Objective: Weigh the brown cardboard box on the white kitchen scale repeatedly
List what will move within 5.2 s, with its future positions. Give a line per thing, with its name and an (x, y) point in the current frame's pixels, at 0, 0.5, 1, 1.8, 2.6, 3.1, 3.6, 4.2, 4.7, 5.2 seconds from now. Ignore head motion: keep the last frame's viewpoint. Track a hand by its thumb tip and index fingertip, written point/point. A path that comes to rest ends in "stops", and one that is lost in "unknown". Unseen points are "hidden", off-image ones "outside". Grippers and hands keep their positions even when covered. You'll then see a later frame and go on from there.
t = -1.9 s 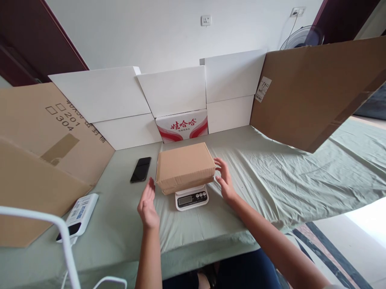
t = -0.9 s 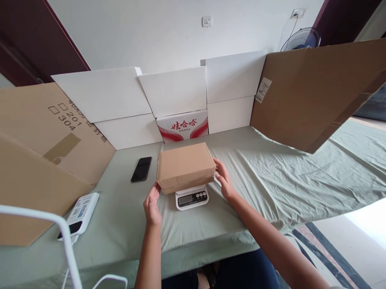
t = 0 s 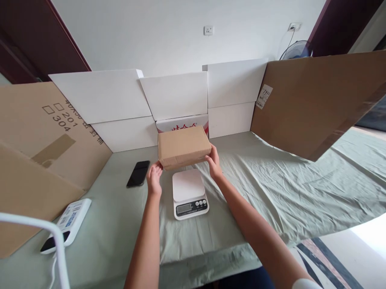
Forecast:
small brown cardboard box: (184, 147) (184, 152) (184, 154) (183, 152) (188, 170) stops
left hand: (153, 165)/(159, 160) (155, 166)/(162, 162) (145, 166)/(158, 161) (153, 167)/(160, 164) (154, 204)/(158, 192) (153, 200)/(158, 190) (154, 201)/(158, 190) (149, 201)/(149, 186) (151, 200)/(153, 185) (156, 198)/(159, 186)
right hand: (205, 155)/(206, 143) (202, 160)/(202, 149) (204, 159)/(204, 149) (202, 160)/(203, 148) (216, 185)/(215, 167) (214, 184)/(213, 168) (213, 183)/(213, 167) (222, 176)/(224, 162) (220, 174)/(219, 163) (219, 174)/(215, 163)

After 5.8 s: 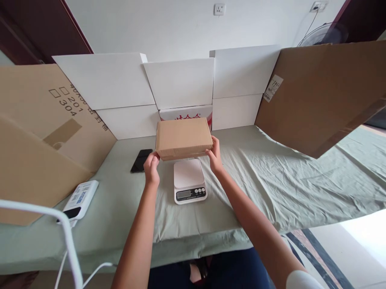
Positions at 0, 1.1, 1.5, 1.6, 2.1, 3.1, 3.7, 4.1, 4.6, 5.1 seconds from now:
small brown cardboard box: (184, 138) (186, 147) (186, 147) (186, 147) (186, 146) (184, 142) (188, 158) (189, 161) stops
left hand: (157, 159)/(161, 154) (153, 157)/(158, 153) (155, 156)/(160, 153) (156, 156)/(161, 153) (160, 156)/(165, 154) (161, 161)/(164, 156) (159, 184)/(163, 172) stops
right hand: (207, 151)/(209, 139) (208, 149)/(211, 142) (207, 150)/(208, 143) (206, 150)/(206, 143) (204, 150)/(204, 144) (201, 154)/(205, 141) (212, 173)/(214, 157) (213, 172)/(214, 158) stops

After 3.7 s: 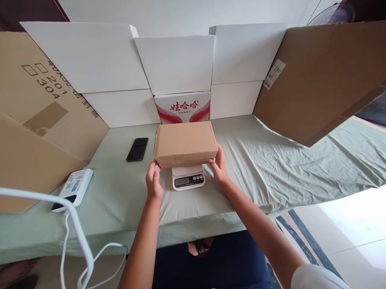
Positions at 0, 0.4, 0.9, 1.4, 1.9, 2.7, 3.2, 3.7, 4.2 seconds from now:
left hand: (156, 170)/(160, 158) (156, 171)/(161, 161) (155, 169)/(159, 161) (155, 169)/(159, 161) (156, 169)/(160, 161) (156, 171)/(160, 161) (155, 171)/(160, 161) (157, 172)/(159, 161) (152, 163)/(157, 154)
right hand: (210, 159)/(212, 143) (211, 158)/(212, 144) (209, 158)/(212, 146) (210, 159)/(211, 146) (211, 158)/(212, 147) (211, 158)/(213, 147) (212, 158)/(213, 148) (212, 156)/(213, 146) (211, 150)/(212, 138)

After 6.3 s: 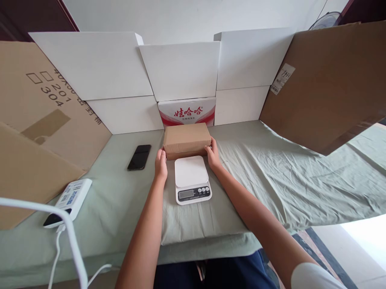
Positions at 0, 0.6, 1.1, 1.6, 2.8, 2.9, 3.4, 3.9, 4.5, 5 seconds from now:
small brown cardboard box: (187, 140) (187, 140) (187, 140) (187, 140) (187, 136) (187, 135) (190, 142) (191, 155) stops
right hand: (206, 147)/(207, 137) (206, 147)/(207, 137) (206, 147)/(207, 137) (206, 147)/(207, 137) (205, 148)/(209, 135) (206, 149)/(211, 135) (212, 161)/(217, 143) (218, 170)/(220, 152) (217, 168)/(218, 153) (220, 168)/(221, 153)

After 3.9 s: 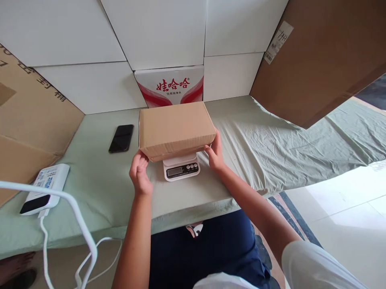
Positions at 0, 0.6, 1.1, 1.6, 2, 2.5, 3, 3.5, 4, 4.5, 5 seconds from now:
small brown cardboard box: (177, 131) (176, 134) (177, 134) (177, 133) (177, 134) (176, 134) (176, 133) (173, 125) (174, 115) stops
left hand: (139, 166)/(144, 148) (136, 163)/(143, 149) (135, 163)/(142, 148) (132, 162)/(142, 148) (132, 163)/(142, 148) (134, 162)/(144, 148) (135, 162)/(145, 147) (127, 151)/(139, 138) (141, 127)/(150, 126) stops
right hand: (206, 145)/(208, 127) (204, 144)/(206, 129) (208, 143)/(209, 128) (213, 138)/(209, 128) (216, 136)/(210, 127) (216, 136)/(209, 128) (216, 135)/(208, 129) (214, 128)/(205, 122) (201, 117)/(196, 112) (199, 119)/(195, 116) (200, 118)/(196, 115)

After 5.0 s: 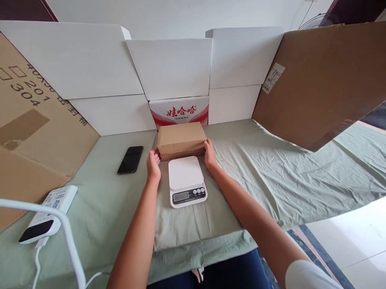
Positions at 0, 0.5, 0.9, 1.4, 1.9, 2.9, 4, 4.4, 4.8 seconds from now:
small brown cardboard box: (182, 140) (181, 140) (181, 141) (182, 140) (183, 155) (184, 158) (186, 139) (179, 138) (181, 140)
left hand: (149, 150)/(159, 147) (149, 150)/(159, 147) (149, 150)/(159, 147) (150, 149)/(158, 146) (141, 188)/(152, 170) (141, 189)/(151, 173) (145, 161)/(156, 151) (149, 151)/(156, 146) (152, 151)/(159, 149)
right hand: (206, 142)/(202, 138) (206, 141)/(202, 138) (206, 141)/(202, 138) (204, 141)/(202, 133) (215, 170)/(213, 154) (216, 168)/(214, 154) (213, 153)/(213, 138) (200, 143)/(200, 133) (202, 142)/(201, 136)

